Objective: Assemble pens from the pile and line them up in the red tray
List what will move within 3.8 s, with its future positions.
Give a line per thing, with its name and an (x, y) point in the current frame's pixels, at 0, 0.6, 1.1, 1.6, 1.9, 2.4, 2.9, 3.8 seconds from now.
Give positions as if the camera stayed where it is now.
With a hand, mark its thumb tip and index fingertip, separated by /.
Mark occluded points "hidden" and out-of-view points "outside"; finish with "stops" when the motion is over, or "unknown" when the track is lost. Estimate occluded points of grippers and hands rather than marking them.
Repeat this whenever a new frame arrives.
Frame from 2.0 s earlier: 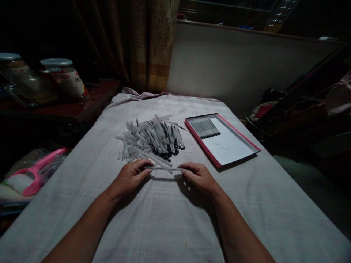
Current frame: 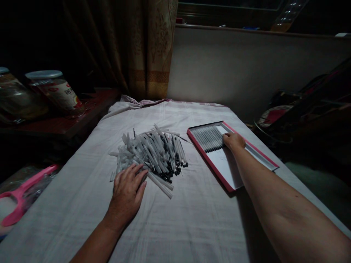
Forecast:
translucent pen barrel: hidden hidden (181, 151) (188, 159) (164, 189) (156, 183) (151, 181) (154, 186)
thin ink refill: hidden hidden hidden hidden hidden hidden (198, 167) (180, 184)
left hand: (143, 181)/(147, 172) (143, 181)/(147, 172) (140, 181)/(144, 171) (144, 187)/(149, 175) (154, 197)/(158, 189) (145, 192)/(152, 184) (140, 187)/(147, 180) (145, 191)/(153, 184)
right hand: (224, 137)/(223, 135) (223, 134)/(222, 130) (185, 159)/(188, 159) (195, 168)/(193, 166) (179, 187)/(174, 184) (195, 160)/(194, 160) (216, 170)/(216, 171) (191, 184)/(188, 183)

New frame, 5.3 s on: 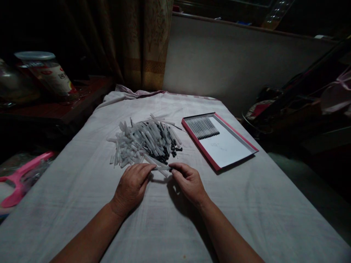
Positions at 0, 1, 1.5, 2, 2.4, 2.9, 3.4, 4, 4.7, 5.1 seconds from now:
translucent pen barrel: (159, 168) (160, 169) (162, 171) (161, 172) (161, 171) (162, 171) (162, 172) (162, 172) (169, 164) (166, 166)
left hand: (150, 174)/(155, 167) (150, 174)/(156, 167) (151, 176)/(157, 170) (151, 176)/(157, 170) (151, 176)/(158, 170) (150, 176)/(158, 169) (151, 176)/(158, 171) (153, 177)/(159, 170) (136, 163)/(138, 159) (145, 171)/(148, 165)
right hand: (173, 171)/(168, 167) (174, 172)/(166, 167) (173, 171)/(173, 182) (172, 173)/(170, 177) (174, 174)/(169, 171) (174, 173)/(170, 173) (173, 174)/(171, 180) (168, 177)/(164, 169) (187, 160)/(184, 161) (188, 160)/(185, 162)

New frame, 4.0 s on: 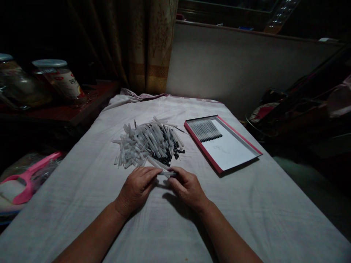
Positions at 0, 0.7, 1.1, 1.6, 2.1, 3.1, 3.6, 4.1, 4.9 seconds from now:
translucent pen barrel: (165, 173) (172, 165) (169, 167) (169, 179) (167, 175) (218, 124) (217, 124) (216, 123) (217, 127)
left hand: (156, 179)/(162, 171) (140, 164)/(141, 160) (148, 172)/(151, 166) (157, 181)/(161, 179) (155, 176)/(159, 174) (142, 162)/(145, 155) stops
right hand: (170, 178)/(167, 171) (189, 162)/(187, 163) (190, 162)/(187, 164) (179, 179)/(177, 180) (177, 177)/(172, 179) (219, 129)/(219, 128) (219, 129)/(218, 128) (217, 127)/(215, 125) (186, 143)/(185, 142)

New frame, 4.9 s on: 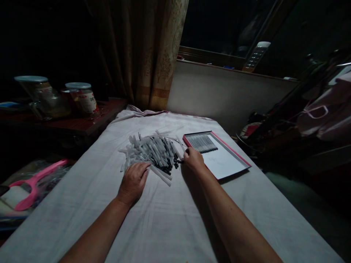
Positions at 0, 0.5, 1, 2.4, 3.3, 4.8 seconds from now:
translucent pen barrel: (182, 145) (166, 177) (142, 171) (156, 180) (153, 175) (160, 182)
left hand: (147, 170)/(151, 164) (157, 183)/(160, 177) (136, 177)/(140, 170) (151, 185)/(156, 178) (145, 180)/(151, 172) (153, 186)/(157, 181)
right hand: (185, 154)/(184, 153) (177, 175)/(172, 175) (158, 168)/(158, 169) (167, 176)/(167, 175) (185, 163)/(184, 163) (170, 184)/(164, 183)

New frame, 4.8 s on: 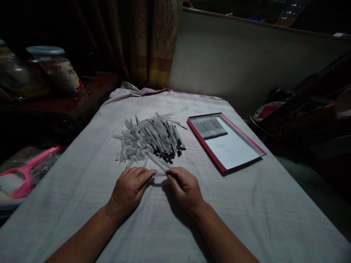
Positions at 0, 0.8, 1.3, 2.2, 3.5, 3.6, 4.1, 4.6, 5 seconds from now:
translucent pen barrel: (160, 174) (162, 176) (162, 175) (162, 177) (163, 165) (165, 165) (163, 166) (159, 171) (160, 171)
left hand: (151, 178)/(156, 172) (153, 180)/(158, 173) (152, 180)/(158, 173) (153, 181)/(158, 173) (135, 165)/(133, 160) (131, 164)/(127, 161) (135, 163)/(134, 159) (140, 168)/(142, 166) (141, 171)/(145, 168)
right hand: (170, 176)/(163, 175) (171, 177)/(169, 183) (171, 179)/(168, 174) (172, 179)/(169, 180) (179, 170)/(176, 175) (182, 168)/(179, 173) (181, 170)/(178, 175) stops

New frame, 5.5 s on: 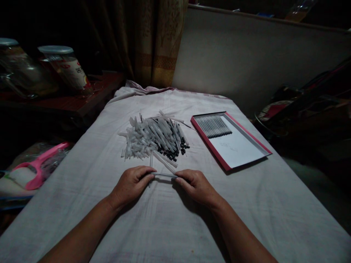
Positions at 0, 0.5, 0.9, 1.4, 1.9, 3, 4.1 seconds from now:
translucent pen barrel: (165, 175) (177, 158) (232, 122) (225, 120) (226, 121) (230, 125) (230, 125)
left hand: (154, 175)/(157, 174) (152, 169)/(155, 158) (147, 159)/(146, 155) (147, 162)/(147, 159) (149, 162)/(149, 159) (150, 162)/(151, 166) (148, 172)/(153, 171)
right hand: (176, 179)/(172, 184) (190, 164)/(184, 163) (236, 128)/(235, 127) (228, 126)/(227, 125) (228, 125)/(227, 125) (177, 149)/(179, 149) (224, 153)/(220, 154)

